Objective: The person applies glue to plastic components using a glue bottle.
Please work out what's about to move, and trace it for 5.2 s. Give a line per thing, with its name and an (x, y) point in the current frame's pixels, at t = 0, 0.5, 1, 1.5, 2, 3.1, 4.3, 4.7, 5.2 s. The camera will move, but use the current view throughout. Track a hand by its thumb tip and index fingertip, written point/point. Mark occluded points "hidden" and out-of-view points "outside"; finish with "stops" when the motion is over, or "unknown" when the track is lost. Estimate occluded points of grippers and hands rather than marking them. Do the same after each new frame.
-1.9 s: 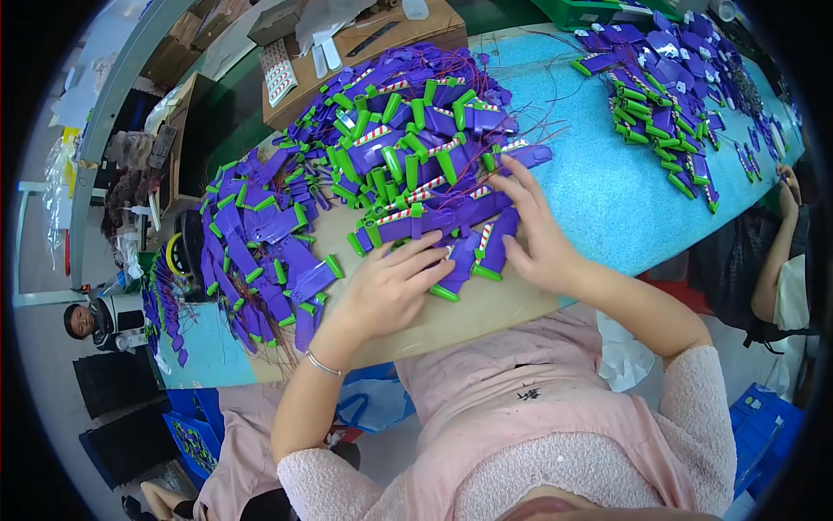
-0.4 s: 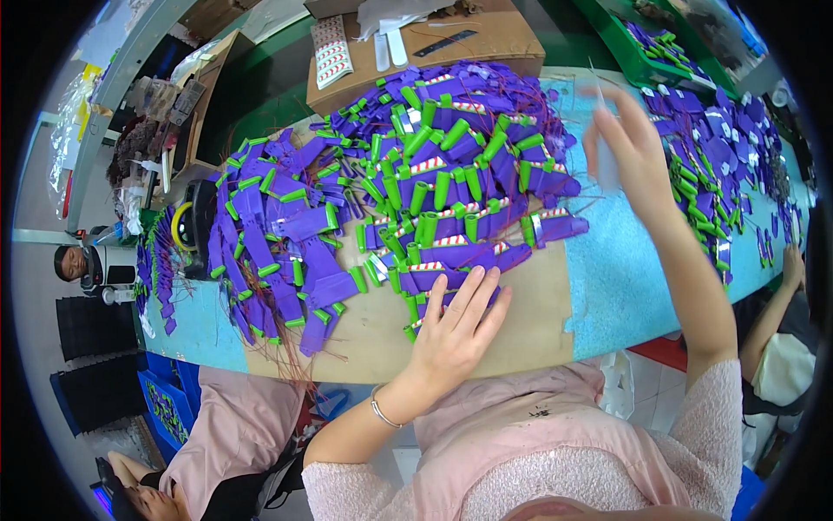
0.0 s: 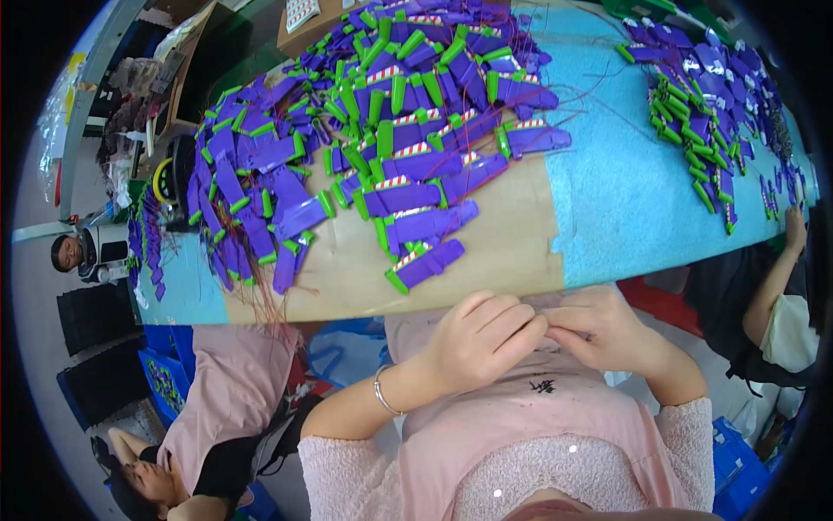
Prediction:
white glue bottle: (571, 187) (531, 339) (622, 209) (627, 222) (656, 249) (607, 269) (639, 261) (627, 254) (603, 263)
purple and green toy wing: (427, 264) (427, 264) (427, 264) (433, 267) (504, 256) (512, 249) (554, 245) stops
purple and green toy wing: (429, 224) (429, 224) (429, 224) (429, 224) (429, 224) (429, 224) (429, 224) (443, 242) (505, 243)
left hand: (521, 338)/(539, 315) (501, 357)/(511, 342) (398, 307)/(398, 283) (411, 297)/(398, 270) (488, 293)/(484, 246) (488, 288)/(492, 236) (465, 267)/(459, 232) (429, 267)/(427, 232) (476, 276)/(489, 230)
right hand: (549, 335)/(542, 324) (548, 339)/(537, 330) (628, 214)/(624, 194) (617, 229)/(626, 201) (634, 246)/(643, 228) (580, 267)/(585, 254) (627, 252)/(628, 242) (610, 246)/(613, 235) (576, 257)/(583, 245)

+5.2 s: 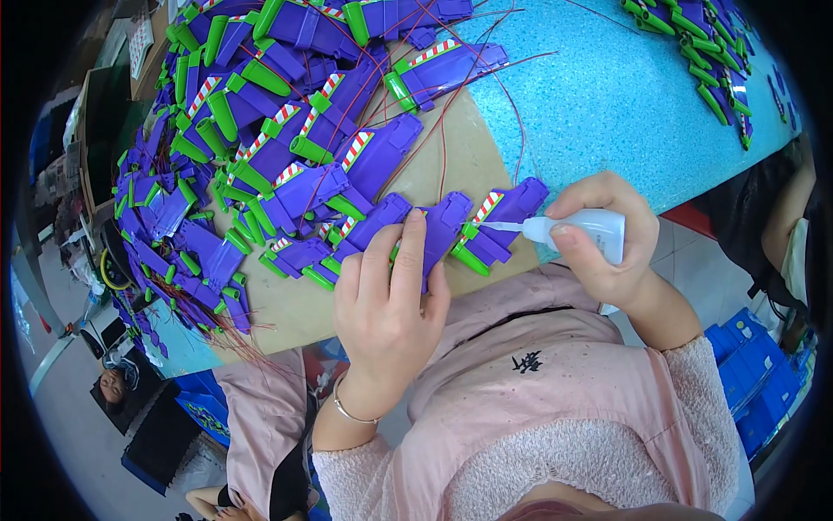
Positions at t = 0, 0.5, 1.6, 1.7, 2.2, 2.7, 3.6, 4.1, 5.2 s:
white glue bottle: (586, 234) (588, 231) (617, 215) (616, 215) (595, 243) (603, 245) (620, 210) (602, 212) (628, 211)
purple and green toy wing: (440, 231) (448, 220) (503, 222) stops
purple and green toy wing: (299, 255) (299, 255) (305, 267) (331, 275) (436, 237) (442, 235) (456, 212) (456, 212) hidden
purple and green toy wing: (375, 224) (375, 224) (375, 224) (375, 224) (375, 224) (375, 224) (374, 237) (435, 229) (467, 202)
left hand: (422, 267)/(416, 215) (416, 262)/(428, 222) (307, 295)/(276, 264) (336, 309)/(307, 273) (408, 284)/(417, 228) (406, 283)/(427, 240) (370, 260)/(342, 226) (425, 260)/(407, 218) (445, 238)/(437, 192)
right hand: (544, 231)/(551, 213) (542, 231)/(551, 206) (584, 204)/(591, 184) (584, 203)/(590, 183) (552, 242)/(559, 219) (549, 248)/(561, 218) (592, 202)/(595, 179) (566, 206)/(572, 185) (584, 207)/(596, 182)

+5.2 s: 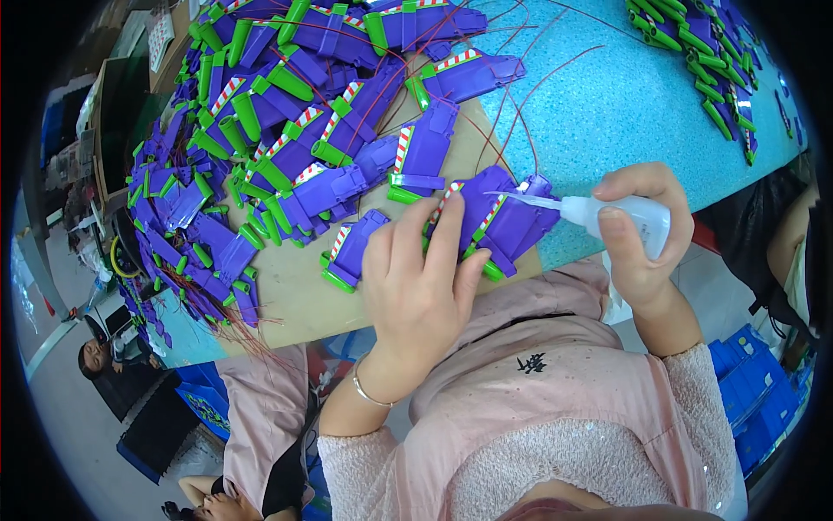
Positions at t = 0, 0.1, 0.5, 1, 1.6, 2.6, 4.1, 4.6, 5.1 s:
white glue bottle: (627, 223) (629, 221) (628, 222) (615, 221) (599, 220) (633, 221) (625, 198) (595, 204) (585, 221)
purple and green toy wing: (423, 150) (423, 150) (419, 146) (425, 166) (424, 229) (460, 227) (479, 238) stops
purple and green toy wing: (355, 247) (355, 247) (355, 247) (355, 247) (355, 247) (355, 247) (385, 246) (428, 226) (430, 227)
left hand: (453, 242)/(447, 198) (448, 215)/(434, 178) (428, 176)/(398, 140) (418, 200)/(401, 158) (413, 258)/(399, 209) (450, 256)/(438, 215) (392, 271)/(352, 238) (414, 260)/(405, 209) (414, 260)/(406, 209)

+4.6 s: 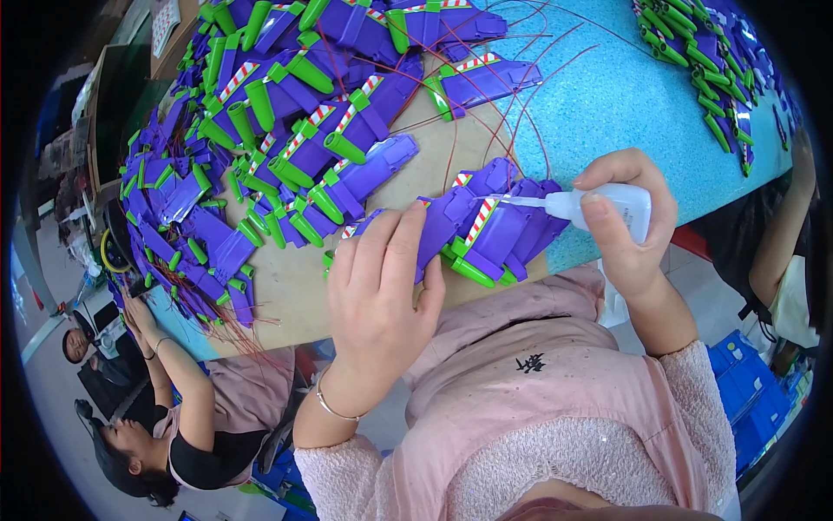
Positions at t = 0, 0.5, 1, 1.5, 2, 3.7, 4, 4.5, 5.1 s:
white glue bottle: (609, 210) (599, 226) (616, 220) (613, 202) (593, 209) (605, 211) (578, 240) (585, 232) (623, 221)
purple and green toy wing: (362, 229) (362, 229) (365, 234) (368, 239) (427, 237) (466, 210) stops
purple and green toy wing: (368, 173) (368, 173) (368, 173) (368, 173) (368, 173) (422, 240) (423, 239) (429, 237) (472, 242)
left hand: (423, 261)/(418, 208) (422, 261)/(419, 209) (407, 250)/(413, 203) (394, 274)/(368, 245) (424, 263)/(402, 218) (402, 275)/(397, 228) (402, 277)/(402, 228) (399, 280)/(416, 236) (380, 258)/(361, 221)
right hand: (574, 202)/(582, 182) (555, 223)/(565, 199) (573, 215)/(586, 190) (586, 190)/(590, 172) (554, 206)/(564, 184) (565, 208)/(576, 183) (531, 246)/(542, 216) (530, 239)/(547, 208) (585, 216)/(597, 190)

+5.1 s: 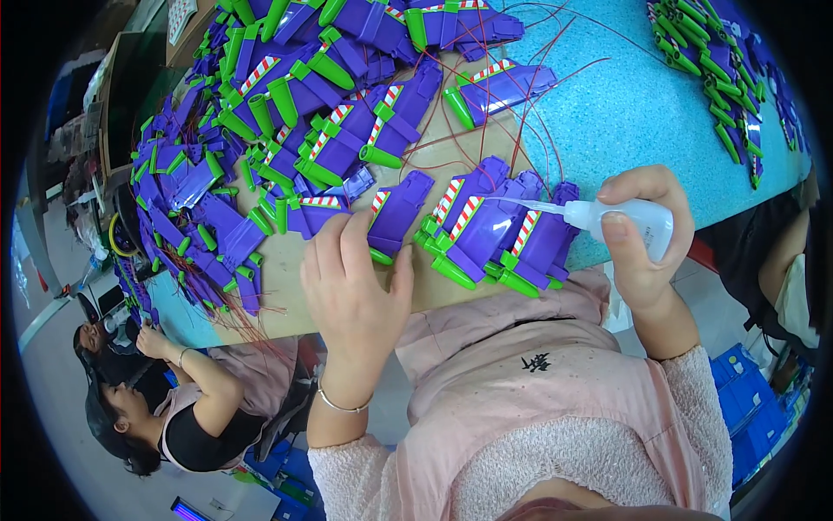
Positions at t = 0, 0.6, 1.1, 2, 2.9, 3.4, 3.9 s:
white glue bottle: (631, 225) (621, 238) (617, 250) (650, 233) (615, 227) (601, 245) (620, 243)
purple and green toy wing: (396, 216) (442, 249) (450, 243) (477, 233) (477, 233) hidden hidden
purple and green toy wing: (404, 115) (404, 115) (404, 115) (411, 114) (440, 252) (440, 251) (459, 239)
left hand: (389, 252)/(372, 214) (420, 289)/(412, 224) (416, 286)/(419, 225) (426, 166)/(408, 121) (408, 263)/(417, 220) (413, 262)/(423, 216) (420, 270)/(446, 216)
right hand: (594, 218)/(606, 194) (585, 237)/(595, 211) (567, 258)/(580, 226) (619, 225)/(630, 200) (578, 223)/(588, 202) (553, 255)/(564, 226) (571, 249)/(585, 220)

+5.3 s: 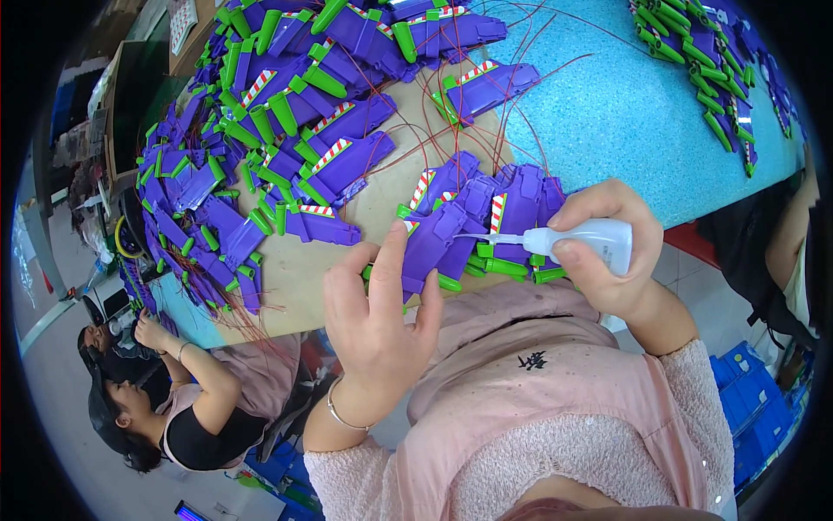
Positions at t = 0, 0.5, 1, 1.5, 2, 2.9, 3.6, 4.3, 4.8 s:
white glue bottle: (590, 245) (594, 243) (626, 218) (615, 217) (597, 245) (613, 224) (562, 180) (545, 201) (557, 195)
purple and green toy wing: (427, 247) (436, 248) (475, 233) (475, 233) hidden hidden hidden hidden hidden
purple and green toy wing: (316, 225) (316, 225) (316, 225) (350, 255) (430, 243) (453, 247) stops
purple and green toy wing: hidden hidden hidden (329, 205) (329, 205) (392, 198) (392, 209) (392, 209) hidden
purple and green toy wing: (348, 165) (348, 165) (348, 165) (348, 165) (348, 165) (348, 165) (344, 201) (402, 222) (395, 209)
left hand: (422, 275)/(398, 225) (413, 276)/(414, 232) (367, 247)/(345, 218) (353, 287)/(332, 249) (412, 285)/(408, 228) (388, 244)/(386, 195) (346, 235)/(323, 192) (388, 266)/(380, 215) (388, 254)/(381, 209)
right hand: (544, 249)/(554, 222) (544, 246)/(556, 220) (595, 211)/(603, 188) (580, 211)/(590, 186) (552, 244)/(563, 217) (567, 224)/(580, 194) (521, 174)/(530, 154) (497, 208)/(505, 182) (509, 198)/(518, 171)

